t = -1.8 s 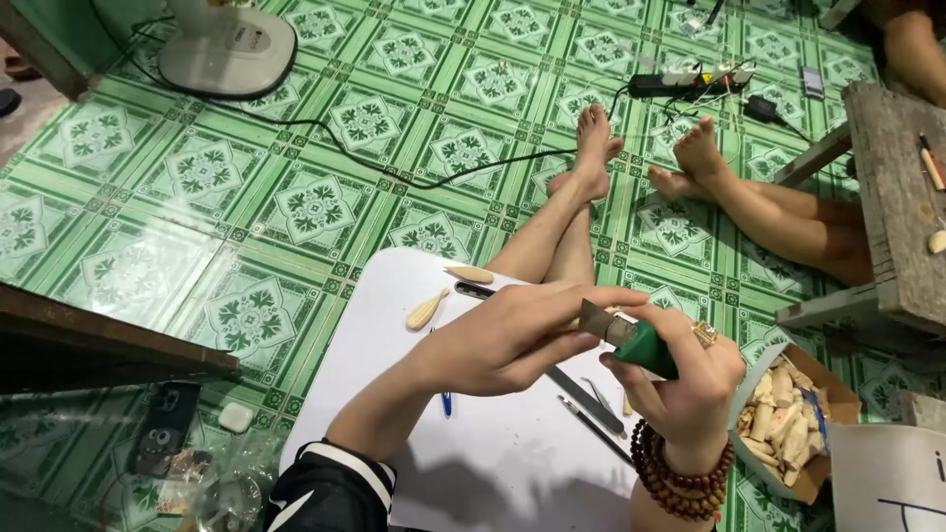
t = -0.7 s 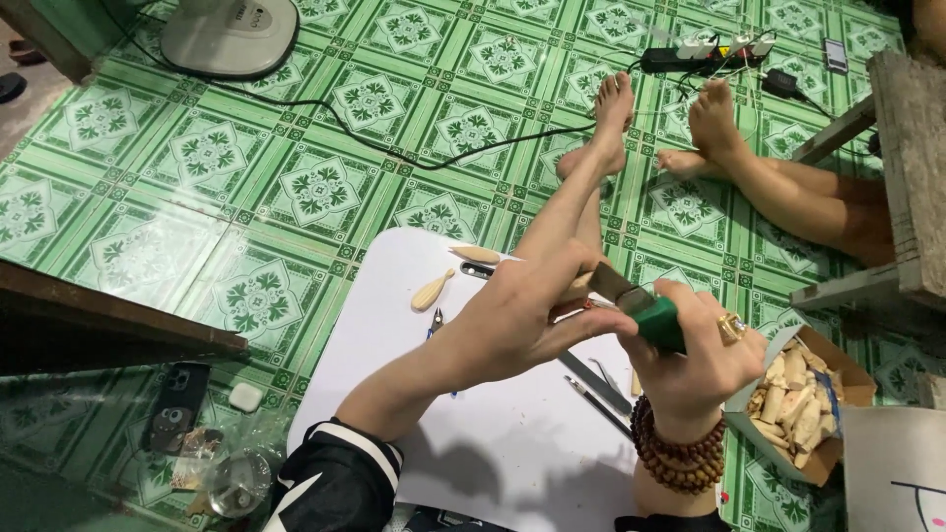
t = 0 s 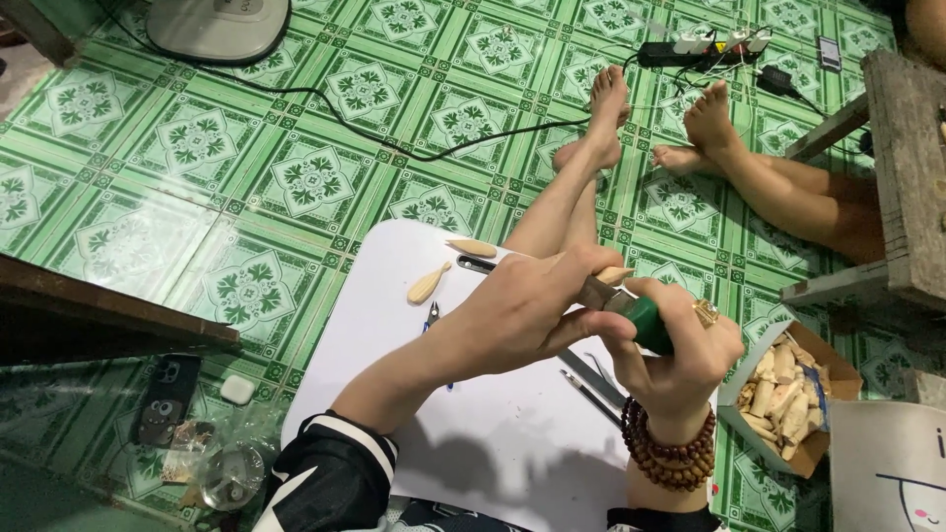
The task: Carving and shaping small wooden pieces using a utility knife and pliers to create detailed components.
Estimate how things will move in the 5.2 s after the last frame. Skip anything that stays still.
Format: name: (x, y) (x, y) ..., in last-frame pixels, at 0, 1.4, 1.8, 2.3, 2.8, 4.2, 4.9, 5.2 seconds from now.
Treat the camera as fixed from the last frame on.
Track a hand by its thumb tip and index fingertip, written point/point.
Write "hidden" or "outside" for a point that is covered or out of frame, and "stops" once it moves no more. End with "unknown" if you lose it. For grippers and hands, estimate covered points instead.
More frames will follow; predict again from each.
green-handled utility knife: (640, 316) (666, 309) (649, 305) (649, 295) (644, 298) (642, 309) (712, 296) (645, 310)
small tapered wooden piece: (606, 276) (601, 267) (607, 265) (599, 250) (615, 254) (607, 277) (592, 254) (607, 258)
left hand: (626, 324)/(620, 270) (605, 307)/(630, 260) (621, 318)/(616, 262) (624, 309)/(618, 259) (634, 293)/(621, 252) (615, 320)/(610, 267) (630, 294)/(622, 247) (601, 280)/(627, 251)
right hand: (595, 316)/(620, 279) (623, 307)/(660, 271) (609, 297)/(649, 269) (612, 291)/(658, 261) (609, 285)/(649, 270) (602, 306)/(642, 286) (673, 294)/(702, 279) (607, 311)/(643, 290)

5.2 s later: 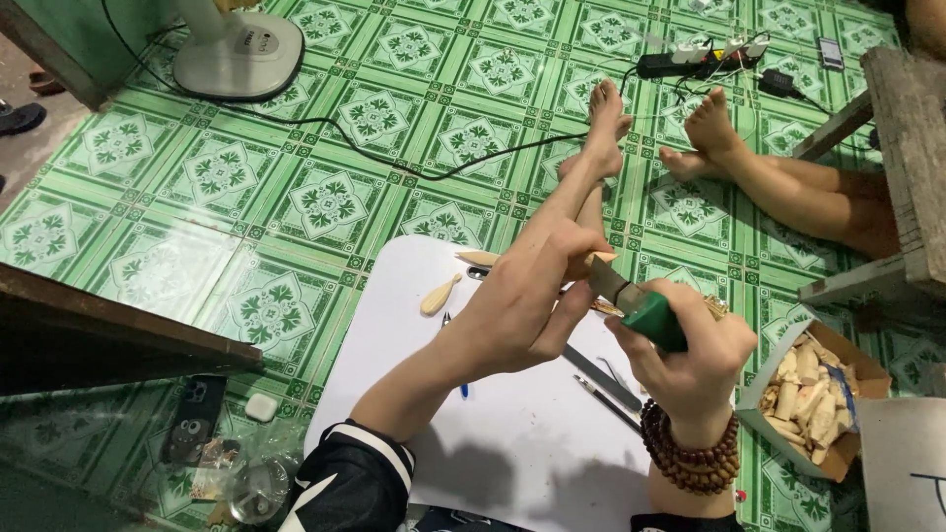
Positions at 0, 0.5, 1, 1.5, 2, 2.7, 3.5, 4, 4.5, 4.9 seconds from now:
green-handled utility knife: (641, 310) (642, 305) (685, 280) (672, 292) (640, 299) (651, 303) (770, 284) (729, 273) (654, 314) (659, 325)
small tapered wooden piece: (594, 260) (602, 270) (586, 256) (591, 254) (597, 265) (584, 262) (574, 245) (566, 235) (599, 263) (600, 291)
left hand: (591, 282)/(612, 252) (628, 314)/(617, 265) (593, 265)/(595, 245) (596, 271)/(600, 245) (613, 302)/(602, 258) (601, 291)/(618, 233) (584, 253)/(587, 219) (565, 248)/(599, 221) (590, 287)/(621, 262) (625, 335)/(620, 285)
right hand: (604, 313)/(639, 291) (606, 299)/(653, 279) (648, 282)/(678, 266) (629, 303)/(659, 272) (607, 297)/(648, 272) (613, 298)/(650, 283) (731, 275)/(755, 266) (688, 272)/(720, 262) (612, 329)/(658, 284) (619, 327)/(660, 290)

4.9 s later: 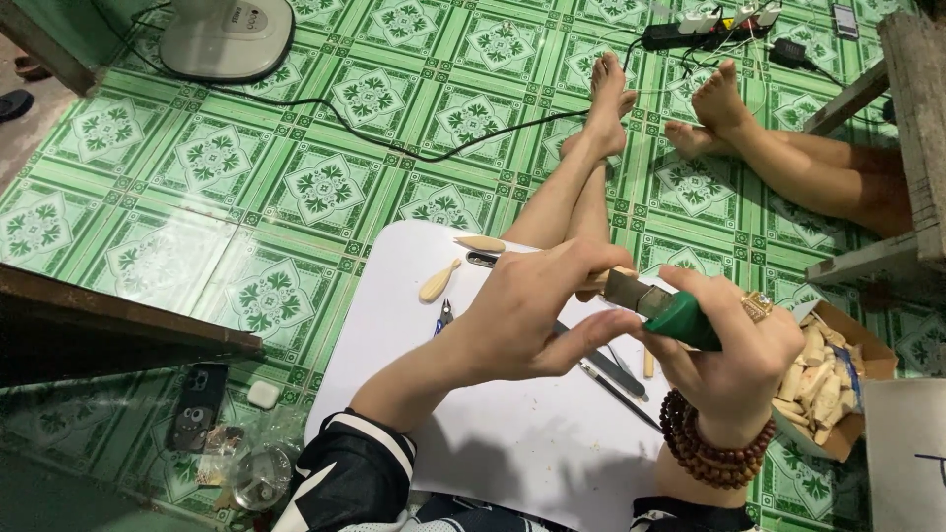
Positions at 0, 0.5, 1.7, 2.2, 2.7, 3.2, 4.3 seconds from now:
green-handled utility knife: (667, 310) (675, 300) (675, 289) (775, 273) (757, 296) (747, 318) (686, 304)
small tapered wooden piece: (605, 276) (598, 274) (579, 271) (572, 215) (632, 267) (638, 285) (620, 255)
left hand: (632, 321)/(626, 270) (628, 303)/(619, 271) (606, 289)/(606, 267) (585, 238)/(606, 204) (625, 290)/(659, 255) (621, 306)/(665, 269) (615, 282)/(646, 249)
right hand: (625, 313)/(668, 274) (643, 291)/(697, 253) (636, 286)/(687, 250) (730, 264)/(770, 241) (682, 274)/(706, 249) (681, 289)/(693, 279) (637, 283)/(661, 253)

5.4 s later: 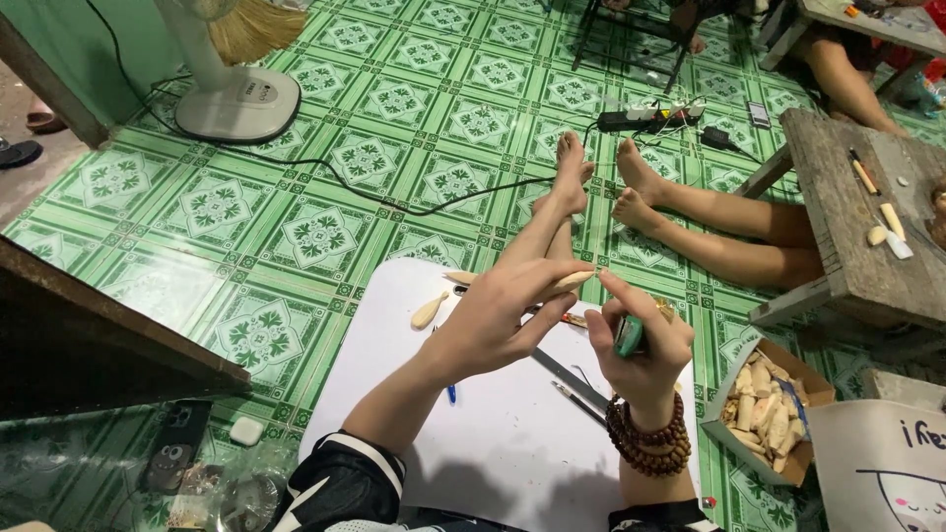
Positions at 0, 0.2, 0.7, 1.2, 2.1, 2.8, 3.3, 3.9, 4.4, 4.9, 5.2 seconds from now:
green-handled utility knife: (630, 331) (630, 331) (623, 313) (600, 326) (642, 334) (645, 335) (634, 327) (589, 331) (599, 332) (595, 328) (598, 324)
small tapered wooden piece: (571, 281) (569, 279) (552, 282) (560, 298) (572, 305) (576, 313) (574, 310) (554, 300) (560, 302) (563, 289) (553, 292)
left hand: (570, 299)/(593, 270) (566, 298)/(591, 275) (552, 303)/(573, 279) (568, 324)/(577, 303) (563, 319)/(579, 300) (570, 324)/(580, 310) (567, 321)/(579, 301) (548, 339)/(564, 306) (569, 335)/(564, 304) (573, 326)/(582, 279) (574, 320)/(569, 290)
right hand: (590, 306)/(603, 273) (587, 312)/(605, 277) (574, 336)/(604, 268) (571, 341)/(589, 283) (590, 327)/(614, 293) (594, 325)/(601, 317) (591, 326)/(605, 310) (565, 348)/(588, 310) (578, 333)/(611, 298) (578, 335)/(605, 299) (581, 325)/(614, 294)

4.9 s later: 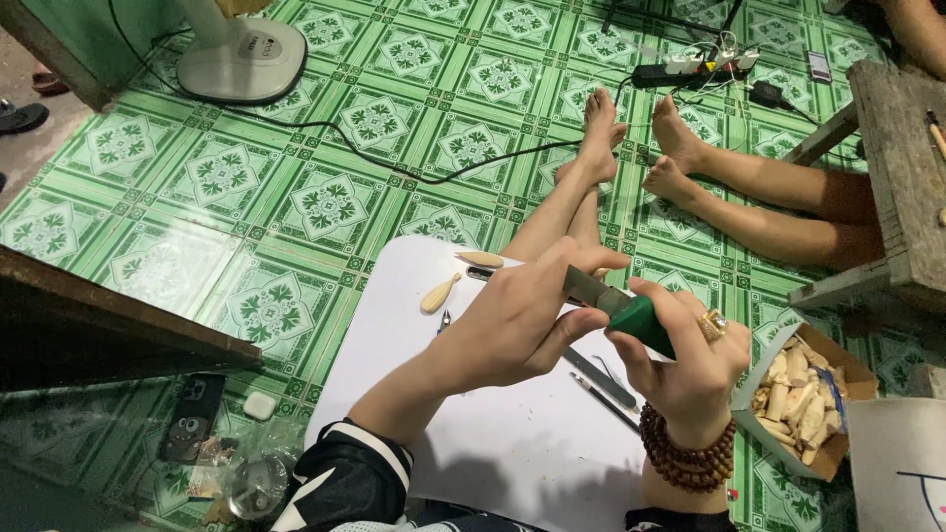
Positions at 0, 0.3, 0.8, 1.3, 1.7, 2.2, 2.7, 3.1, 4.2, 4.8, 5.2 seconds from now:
green-handled utility knife: (627, 312) (631, 308) (703, 299) (646, 307) (643, 308) (627, 317) (610, 324) (614, 328) (606, 334) (603, 330) (612, 324)
small tapered wooden piece: (596, 272) (585, 274) (568, 278) (543, 284) (526, 296) (540, 282) (554, 285) (544, 296) (520, 325) hidden hidden
left hand: (606, 313)/(618, 261) (606, 305)/(602, 272) (581, 291)/(583, 264) (550, 300)/(571, 271) (548, 299)/(567, 280) (539, 289)/(544, 268) (571, 317)/(577, 276) (571, 327)/(575, 284) (573, 336)/(564, 296) (569, 326)/(555, 299) (578, 318)/(575, 277)
right hand: (608, 319)/(639, 281) (612, 309)/(650, 276) (679, 308)/(705, 278) (624, 323)/(653, 286) (623, 324)/(658, 287) (610, 337)/(643, 289) (597, 343)/(625, 297) (598, 347)/(626, 300) (592, 350)/(626, 298) (589, 343)/(630, 293) (595, 339)/(631, 289)

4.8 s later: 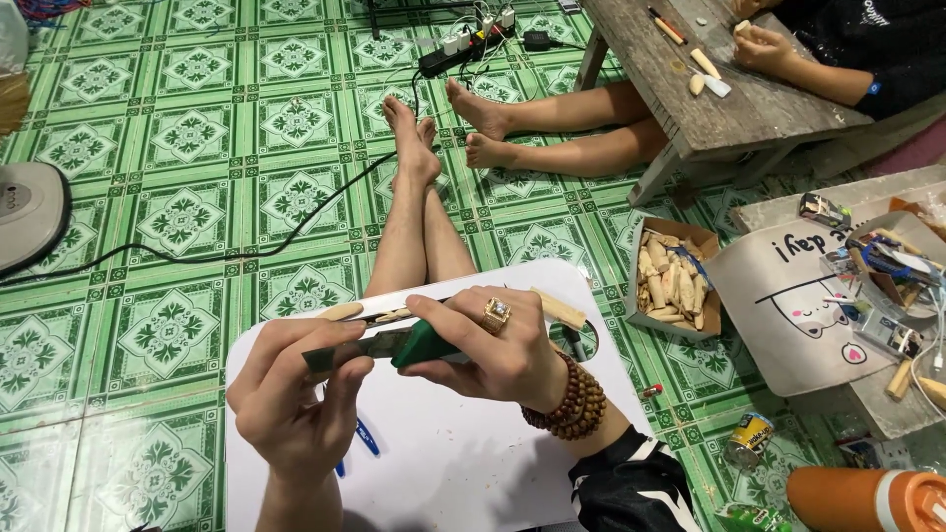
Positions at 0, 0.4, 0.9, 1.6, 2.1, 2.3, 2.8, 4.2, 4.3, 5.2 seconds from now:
green-handled utility knife: (405, 344) (412, 334) (455, 310) (425, 338) (470, 284) (444, 307) (510, 276) (440, 325) (441, 322) (433, 323)
small tapered wooden piece: hidden hidden hidden (384, 328) (341, 365) (344, 352) (350, 323) (364, 326) (362, 326) (374, 306)
left hand: (374, 356)/(354, 336) (380, 344)/(359, 309) (382, 341)/(374, 300) (396, 351)/(392, 309) (367, 363)/(375, 341) (370, 347)/(377, 326) (378, 327)/(365, 284) (401, 360)/(371, 344) (398, 351)/(373, 341) (404, 344)/(377, 295)
right hand: (400, 362)/(413, 299) (404, 355)/(415, 294) (438, 336)/(441, 279) (414, 364)/(414, 300) (448, 306)/(467, 250) (430, 333)/(442, 281) (486, 298)/(501, 249) (419, 343)/(438, 288) (421, 327)/(439, 284) (408, 349)/(431, 292)

